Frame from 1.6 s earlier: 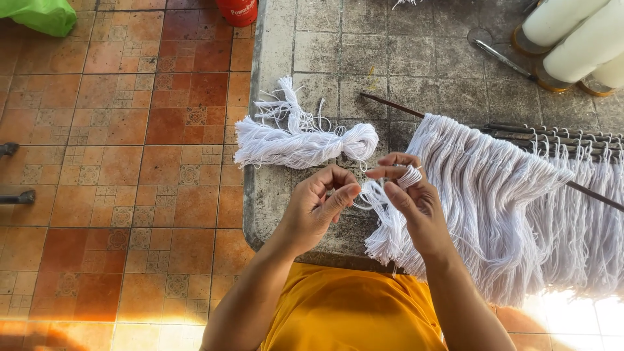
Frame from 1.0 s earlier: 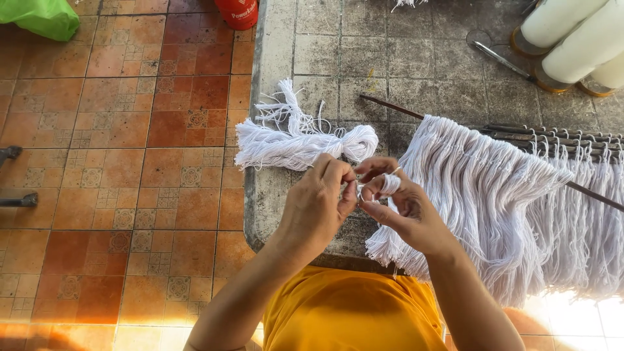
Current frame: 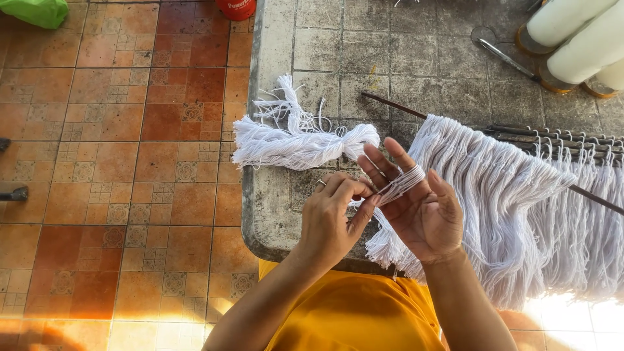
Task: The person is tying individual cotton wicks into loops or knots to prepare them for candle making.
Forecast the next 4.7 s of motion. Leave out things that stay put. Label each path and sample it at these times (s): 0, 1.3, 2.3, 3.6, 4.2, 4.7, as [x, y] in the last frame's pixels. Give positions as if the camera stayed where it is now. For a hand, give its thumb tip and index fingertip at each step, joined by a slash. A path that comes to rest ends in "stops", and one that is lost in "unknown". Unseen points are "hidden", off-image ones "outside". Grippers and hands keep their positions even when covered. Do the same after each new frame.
bunch of looped white wicks: [400, 185] [387, 165] [395, 297] [378, 207] [371, 204] [371, 207]
single white cotton wick: hidden [357, 167] [349, 216] [308, 190] [299, 190] [297, 188]
left hand: [373, 197]/[367, 200] [333, 162]/[342, 153] [329, 158]/[339, 138] [275, 188]/[272, 185] [268, 185]/[264, 190] [275, 199]/[267, 199]
right hand: [435, 174]/[386, 141] [369, 180]/[370, 177] [371, 262]/[367, 267] [310, 201]/[311, 192] [305, 191]/[312, 190] [294, 202]/[302, 189]

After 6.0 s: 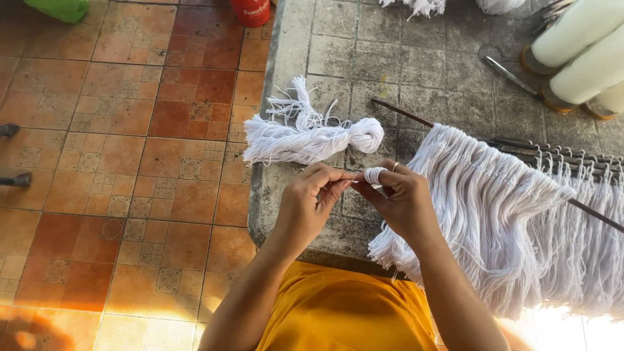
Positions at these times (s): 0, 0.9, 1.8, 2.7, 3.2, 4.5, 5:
bunch of looped white wicks: [374, 176] [402, 191] [402, 185] [403, 185] [398, 183] [411, 183] [412, 200]
single white cotton wick: [353, 181] [345, 214] [376, 189] [368, 190] [369, 194] hidden hidden
left hand: [347, 178]/[352, 179] [366, 193]/[366, 193] [371, 192]/[375, 187] [348, 183]/[357, 189] [362, 188]/[360, 189] [387, 192]/[383, 186] [368, 213]/[376, 221]
right hand: [355, 186]/[358, 180] [367, 201]/[372, 197] [381, 192]/[382, 193] [383, 191]/[380, 194] [371, 200]/[373, 197] [451, 177]/[398, 161] [462, 205]/[451, 212]

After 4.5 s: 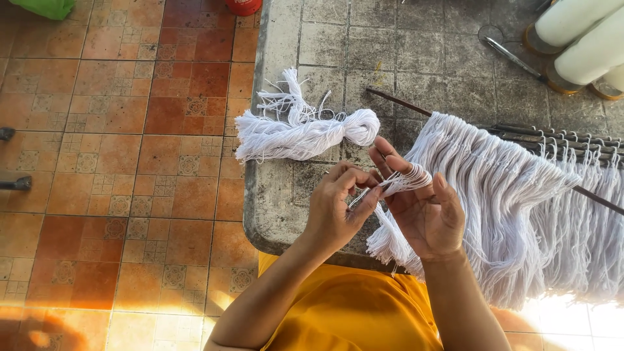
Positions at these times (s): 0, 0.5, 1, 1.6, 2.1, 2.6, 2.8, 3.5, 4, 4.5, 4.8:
bunch of looped white wicks: [402, 182] [404, 199] [392, 183] [367, 185] stops
left hand: [378, 192]/[374, 186] [359, 214]/[368, 221] [342, 144]/[348, 127] [340, 157]/[345, 140] [336, 154]/[342, 139] [339, 158]/[342, 140] [342, 153]/[345, 145] [344, 153]/[343, 149] stops
right hand: [443, 175]/[387, 160] [454, 204]/[442, 212] [439, 151]/[435, 158] [393, 131]/[377, 146] [350, 152]/[352, 143] [365, 155]/[365, 150] [365, 153]/[366, 147] [371, 151]/[366, 146] [357, 150]/[363, 144] [361, 157]/[366, 154] [361, 155]/[366, 150]

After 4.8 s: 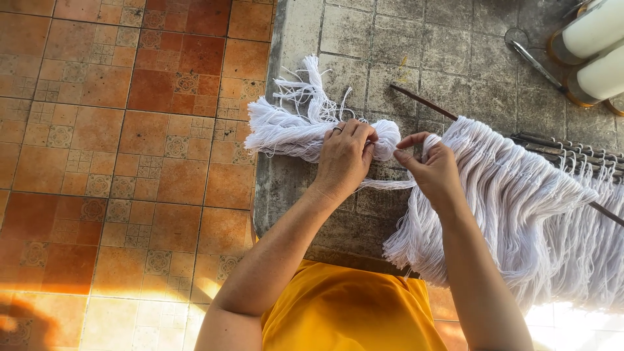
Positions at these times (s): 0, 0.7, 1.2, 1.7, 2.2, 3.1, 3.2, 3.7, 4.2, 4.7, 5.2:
bunch of looped white wicks: [398, 184] [400, 188] [487, 189] [533, 164] [388, 182] [417, 202] [419, 202] [418, 200] [552, 185] [549, 184] [448, 195]
single white cotton wick: hidden [398, 171] [394, 236] [421, 180] [418, 186] [449, 195] [450, 195] [450, 193] [426, 183] [400, 169] [395, 207]
left hand: [371, 147]/[372, 141] [373, 148]/[375, 139] [417, 172]/[441, 160] [344, 195]/[349, 186] [339, 198]/[332, 197] [387, 200]/[386, 201] [385, 198]/[384, 201] [378, 195]/[381, 162] [344, 204]/[356, 199] [328, 195]/[331, 185] [383, 223]/[387, 220]
right hand: [394, 154]/[399, 148] [424, 197]/[422, 184] [432, 202]/[439, 199] [498, 167]/[502, 170] [362, 199]/[365, 193] [377, 210]/[380, 209] [379, 209]/[380, 209] [373, 209]/[377, 204] [512, 158]/[521, 168] [500, 169]/[518, 167] [401, 200]/[398, 198]

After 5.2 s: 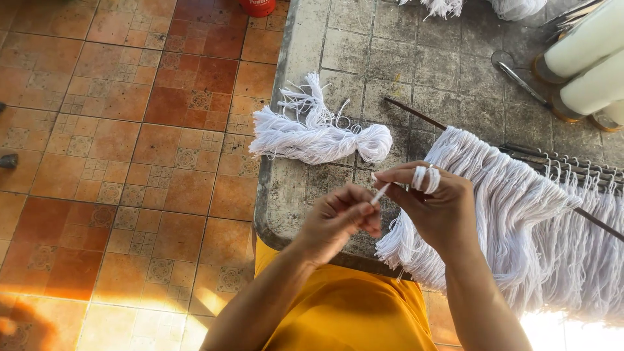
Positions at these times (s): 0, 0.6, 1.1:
bunch of looped white wicks: [425, 179] [460, 197] [459, 191]
single white cotton wick: [380, 193] [360, 237] [416, 202]
left hand: [370, 209]/[374, 207] [396, 210]/[401, 209] [415, 223]/[409, 206]
right hand: [384, 185]/[382, 183] [403, 224]/[410, 206] [405, 195]/[411, 190]

